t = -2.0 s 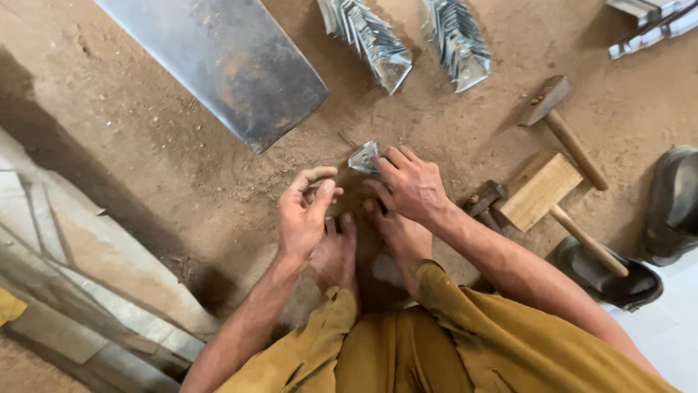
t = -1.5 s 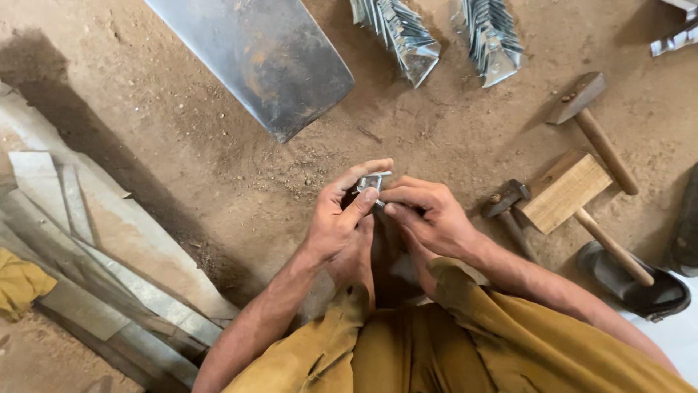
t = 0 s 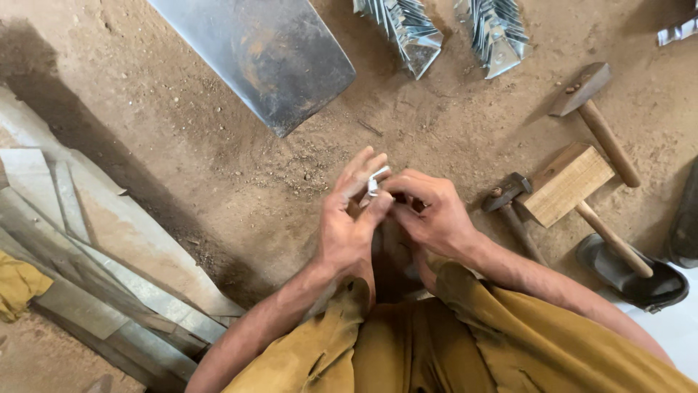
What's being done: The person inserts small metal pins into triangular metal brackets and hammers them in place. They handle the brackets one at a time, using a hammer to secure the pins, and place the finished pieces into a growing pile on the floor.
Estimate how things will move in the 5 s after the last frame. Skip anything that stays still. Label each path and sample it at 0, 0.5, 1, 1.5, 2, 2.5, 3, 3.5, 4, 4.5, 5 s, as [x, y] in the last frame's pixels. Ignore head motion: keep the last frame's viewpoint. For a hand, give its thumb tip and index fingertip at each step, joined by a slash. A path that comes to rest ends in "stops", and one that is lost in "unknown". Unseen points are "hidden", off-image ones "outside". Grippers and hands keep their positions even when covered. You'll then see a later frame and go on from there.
small bunch of triangular metal brackets: [376, 182] [396, 265] [387, 209] [370, 181] [377, 183] [377, 188] [377, 190] [377, 192] [379, 199] [374, 188] [356, 178]
triangular metal bracket: hidden hidden hidden hidden hidden hidden hidden hidden hidden [389, 187] [494, 96]
left hand: [389, 195]/[384, 161] [384, 273]/[380, 260] [393, 236]/[390, 186] [376, 194]/[381, 162] [382, 197]/[387, 165] [385, 207]/[390, 168] [384, 211]/[388, 171] [385, 212]/[390, 174] [392, 218]/[398, 183] [379, 202]/[385, 175] [373, 188]/[373, 162]
right hand: [389, 207]/[383, 188] [413, 274]/[409, 259] [396, 231]/[402, 215] [393, 213]/[385, 200] [391, 216]/[385, 203] [391, 220]/[385, 208] [393, 222]/[388, 213] [394, 225]/[390, 213] [401, 226]/[391, 212] [404, 216]/[398, 205] [488, 116]/[491, 114]

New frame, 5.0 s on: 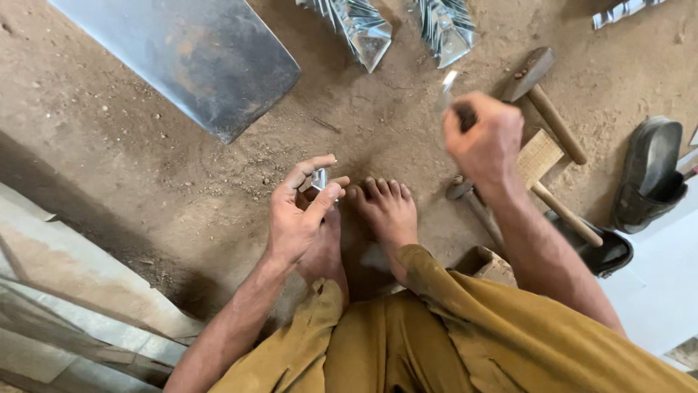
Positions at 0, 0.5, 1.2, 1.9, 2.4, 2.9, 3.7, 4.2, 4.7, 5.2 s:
small bunch of triangular metal brackets: [318, 179] [337, 176] [346, 181] [341, 179] [347, 185] [335, 183] [320, 175] [345, 185] [319, 171] [337, 177]
triangular metal bracket: [448, 85] [457, 54] [457, 54] [457, 54] [457, 54] [457, 54] hidden hidden hidden hidden
triangular metal bracket: hidden hidden hidden hidden hidden hidden hidden hidden [394, 146] [480, 74]
left hand: [337, 187]/[335, 160] [346, 187]/[351, 160] [349, 194]/[359, 166] [350, 193]/[352, 162] [359, 205]/[364, 162] [353, 202]/[353, 162] [332, 187]/[334, 158] [352, 200]/[360, 170] [332, 183]/[333, 152] [348, 192]/[353, 164]
right hand: [445, 105]/[448, 103] [350, 215]/[344, 197] [356, 211]/[350, 197] [358, 213]/[353, 203] [370, 209]/[371, 202] [357, 215]/[354, 204] [456, 96]/[472, 76] [353, 215]/[348, 201] [409, 163]/[408, 158] [374, 190]/[365, 177]

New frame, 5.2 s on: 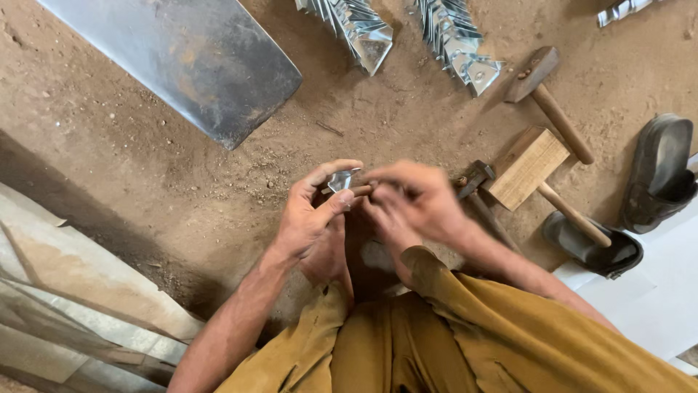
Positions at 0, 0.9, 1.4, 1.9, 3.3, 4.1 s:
small bunch of triangular metal brackets: [340, 180] [353, 185] [353, 192] [354, 193] [363, 178] [451, 42]
nested stack of triangular brackets: [453, 37] [453, 37] [453, 37] [453, 37] [453, 37] [434, 3]
left hand: [351, 195]/[356, 166] [362, 201]/[369, 170] [367, 214]/[369, 176] [364, 212]/[369, 177] [369, 201]/[361, 158] [343, 200]/[345, 177]
right hand: [377, 192]/[368, 180] [364, 215]/[358, 201] [372, 212]/[359, 203] [371, 218]/[364, 208] [378, 200]/[372, 190] [430, 69]/[444, 56]

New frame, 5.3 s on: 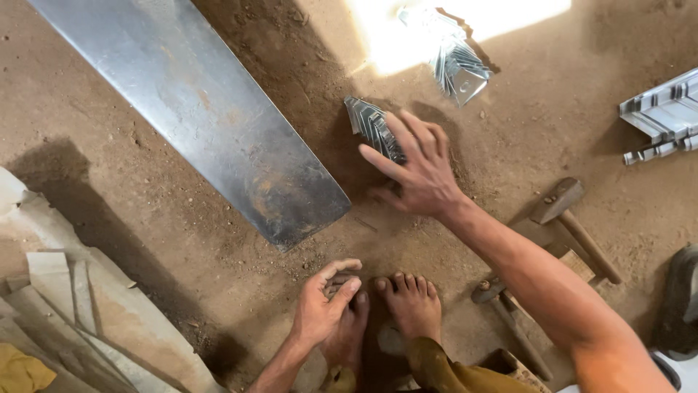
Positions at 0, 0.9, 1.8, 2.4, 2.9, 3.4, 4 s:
nested stack of triangular brackets: [377, 129] [359, 80] stops
bundle of long sheet-metal channels: [665, 115] [665, 115] outside [636, 182] [662, 126] outside outside
left hand: [357, 283]/[358, 264] [339, 280]/[344, 263] [472, 186]/[483, 158] outside outside unknown
right hand: [370, 190]/[368, 147] [518, 212]/[565, 177] [593, 115]/[674, 74] [528, 295]/[552, 272] [480, 282]/[492, 266] [538, 132]/[652, 124] [568, 69]/outside

